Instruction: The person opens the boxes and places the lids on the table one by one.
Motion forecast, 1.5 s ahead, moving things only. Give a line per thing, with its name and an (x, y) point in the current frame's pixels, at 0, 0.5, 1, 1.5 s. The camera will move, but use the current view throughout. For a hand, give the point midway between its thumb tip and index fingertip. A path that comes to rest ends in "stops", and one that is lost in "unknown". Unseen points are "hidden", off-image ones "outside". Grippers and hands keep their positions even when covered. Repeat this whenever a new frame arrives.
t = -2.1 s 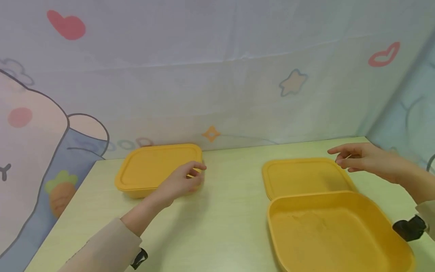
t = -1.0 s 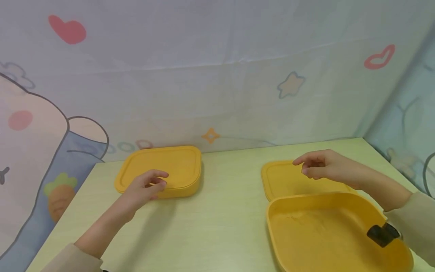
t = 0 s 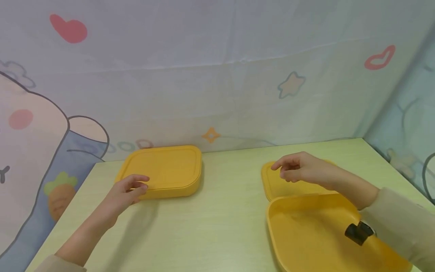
left hand: (151, 181) (141, 181) (130, 179) (126, 180)
right hand: (270, 170) (259, 170) (250, 167) (238, 164)

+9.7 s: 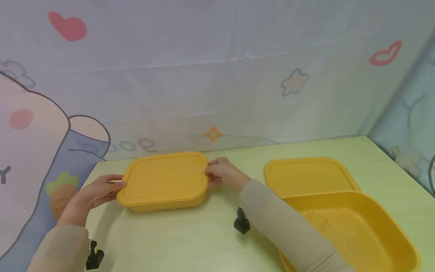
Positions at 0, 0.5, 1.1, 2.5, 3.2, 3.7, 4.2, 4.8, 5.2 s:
yellow box with lid: (164, 181) (164, 184) (164, 187) (166, 195) (166, 198) stops
left hand: (129, 178) (130, 181) (130, 184) (132, 192) (132, 195) (132, 197) (131, 198) (131, 191) (132, 185)
right hand: (205, 167) (207, 170) (208, 173) (210, 180) (212, 184) (212, 185) (212, 185) (212, 183) (211, 177)

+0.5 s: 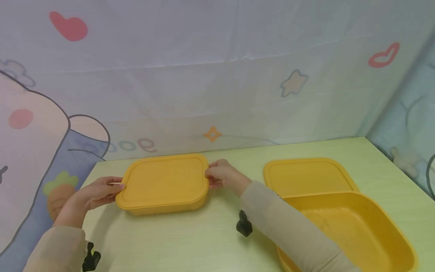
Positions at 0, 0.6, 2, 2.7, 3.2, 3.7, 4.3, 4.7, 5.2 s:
yellow box with lid: (164, 184) (164, 187) (165, 194) (166, 198) stops
left hand: (129, 181) (129, 184) (132, 192) (132, 195) (131, 197) (131, 197) (131, 191) (131, 185) (134, 181)
right hand: (206, 170) (207, 173) (210, 180) (211, 184) (212, 185) (212, 185) (212, 183) (210, 177) (209, 175)

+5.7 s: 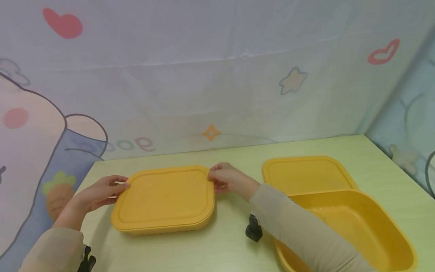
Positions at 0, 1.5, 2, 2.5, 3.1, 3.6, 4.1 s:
yellow box with lid: (165, 199) (166, 208) (166, 211) (167, 215) (166, 216) (165, 220) (164, 225)
left hand: (134, 181) (132, 190) (132, 193) (132, 198) (132, 198) (131, 202) (129, 204)
right hand: (207, 174) (210, 180) (211, 182) (211, 184) (211, 186) (210, 190) (210, 194)

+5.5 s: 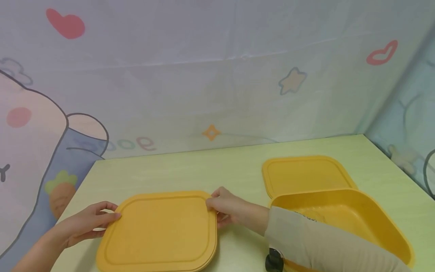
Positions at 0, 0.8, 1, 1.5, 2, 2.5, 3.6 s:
yellow box with lid: (160, 232) (160, 235) (160, 235) (159, 235) (159, 235) (159, 236) (159, 241)
left hand: (125, 209) (125, 213) (124, 214) (124, 215) (123, 215) (123, 216) (122, 221)

